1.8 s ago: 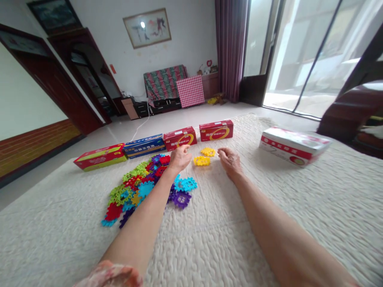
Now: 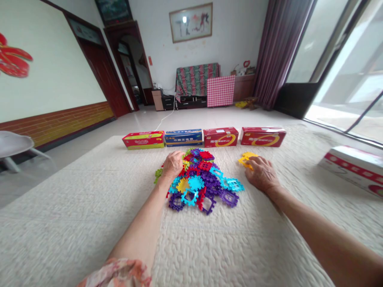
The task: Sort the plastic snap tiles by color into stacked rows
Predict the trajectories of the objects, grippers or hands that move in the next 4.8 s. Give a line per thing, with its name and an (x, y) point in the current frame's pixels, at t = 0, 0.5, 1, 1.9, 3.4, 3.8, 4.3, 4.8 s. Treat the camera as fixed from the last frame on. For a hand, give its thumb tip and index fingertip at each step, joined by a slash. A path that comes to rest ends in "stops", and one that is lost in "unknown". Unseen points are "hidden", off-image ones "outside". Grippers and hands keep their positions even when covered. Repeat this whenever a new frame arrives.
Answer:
yellow cut-out snap tile: (186, 165) (186, 165) (185, 166) (242, 165) hidden hidden hidden hidden
left hand: (180, 158)/(185, 154) (178, 161)/(182, 157) (181, 167)/(188, 163) (235, 156)/(233, 148) (207, 153)/(209, 153) (206, 153)/(209, 154) (206, 150)/(209, 151) (168, 162)/(166, 162)
right hand: (247, 168)/(245, 163) (248, 168)/(245, 164) (248, 168)/(246, 163) (264, 169)/(258, 162) (238, 169)/(232, 169) (240, 167)/(234, 167) (243, 169)/(238, 171) (236, 169)/(231, 168)

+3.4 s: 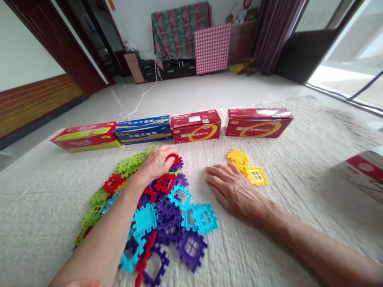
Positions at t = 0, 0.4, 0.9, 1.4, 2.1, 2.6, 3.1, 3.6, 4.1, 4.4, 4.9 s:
yellow square snap tile: hidden hidden hidden hidden hidden hidden hidden hidden (131, 197) (145, 188) (143, 174)
left hand: (173, 157)/(179, 155) (172, 157)/(178, 156) (170, 154)/(178, 153) (116, 177)/(118, 172) (123, 184)/(127, 175) (121, 187)/(126, 181) (112, 188)/(118, 181) (112, 183)/(117, 176) (114, 180)/(121, 174) stops
right hand: (213, 188)/(206, 185) (216, 184)/(208, 182) (220, 188)/(214, 188) (206, 196)/(201, 191) (187, 209)/(186, 197) (191, 211)/(187, 202) (189, 208)/(186, 202) (128, 204)/(125, 194) (132, 204)/(137, 205) (150, 183)/(147, 184) (146, 169)/(147, 166)

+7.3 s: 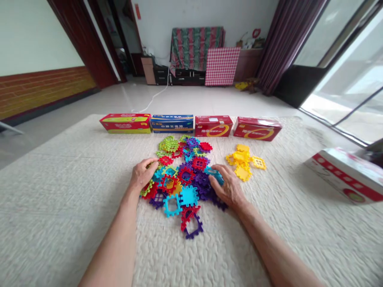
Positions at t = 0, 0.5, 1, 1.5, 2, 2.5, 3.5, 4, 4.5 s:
solid yellow snap tile: (177, 188) (177, 188) (177, 188) (176, 187) (176, 178) (198, 175) (256, 177) stops
left hand: (156, 162)/(158, 160) (173, 170)/(175, 168) (174, 187)/(178, 176) (176, 178)/(178, 179) (174, 169)/(175, 172) (195, 167)/(196, 169) (173, 156)/(176, 154) (179, 137)/(170, 135) (167, 142)/(168, 141)
right hand: (211, 175)/(211, 167) (208, 174)/(208, 169) (209, 173)/(207, 170) (209, 173)/(207, 170) (211, 171)/(209, 168) (209, 176)/(208, 171) (226, 166)/(222, 162) (224, 166)/(220, 165) (224, 165)/(220, 165)

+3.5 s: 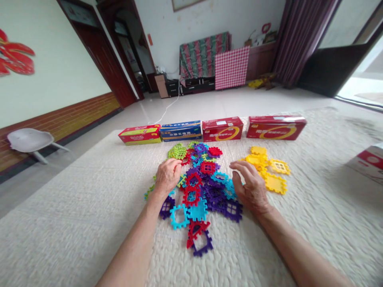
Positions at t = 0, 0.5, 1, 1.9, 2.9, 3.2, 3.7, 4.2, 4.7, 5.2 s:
left hand: (180, 163)/(183, 161) (187, 144)/(179, 143) (175, 150)/(176, 149) unknown
right hand: (236, 172)/(230, 168) (233, 172)/(229, 171) (233, 171)/(229, 171) (233, 172)/(228, 172) (241, 170)/(238, 164) (230, 175)/(227, 173) (231, 181)/(228, 182) (236, 178)/(229, 176) (237, 179)/(230, 176) (230, 183)/(225, 181)

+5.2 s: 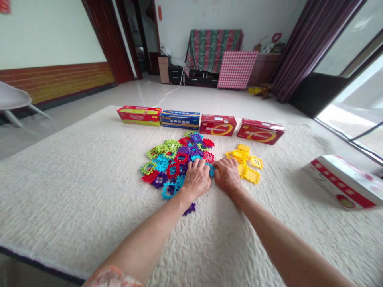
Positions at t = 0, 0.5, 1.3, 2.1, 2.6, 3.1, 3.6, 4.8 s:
yellow four-pane window tile: (256, 162) (256, 162) hidden (271, 175) (273, 176) (271, 174) (280, 169) (268, 161)
left hand: (208, 175)/(208, 172) (205, 174)/(211, 168) (238, 159)/(234, 155) (242, 162)/(240, 163) (240, 163)/(240, 163) stops
right hand: (216, 169)/(212, 167) (218, 168)/(212, 166) (240, 150)/(242, 147) (269, 180)/(264, 169) (269, 180)/(261, 171) (271, 182)/(261, 169) (283, 169)/(287, 156) (266, 161)/(259, 156)

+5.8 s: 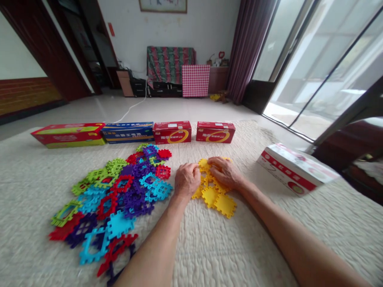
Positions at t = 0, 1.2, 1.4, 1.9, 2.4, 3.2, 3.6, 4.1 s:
yellow arched-opening snap tile: hidden hidden hidden hidden (209, 181) (218, 177) (216, 176) (222, 177)
left hand: (196, 169)/(199, 167) (195, 167)/(197, 160) (194, 166)/(197, 160) (187, 165)/(189, 159) (188, 168)/(194, 163) stops
right hand: (212, 169)/(207, 166) (219, 161)/(212, 158) (218, 163)/(211, 160) (203, 174)/(194, 173) (210, 176)/(205, 172) (225, 174)/(217, 172) (224, 179)/(214, 177) (232, 179)/(230, 175)

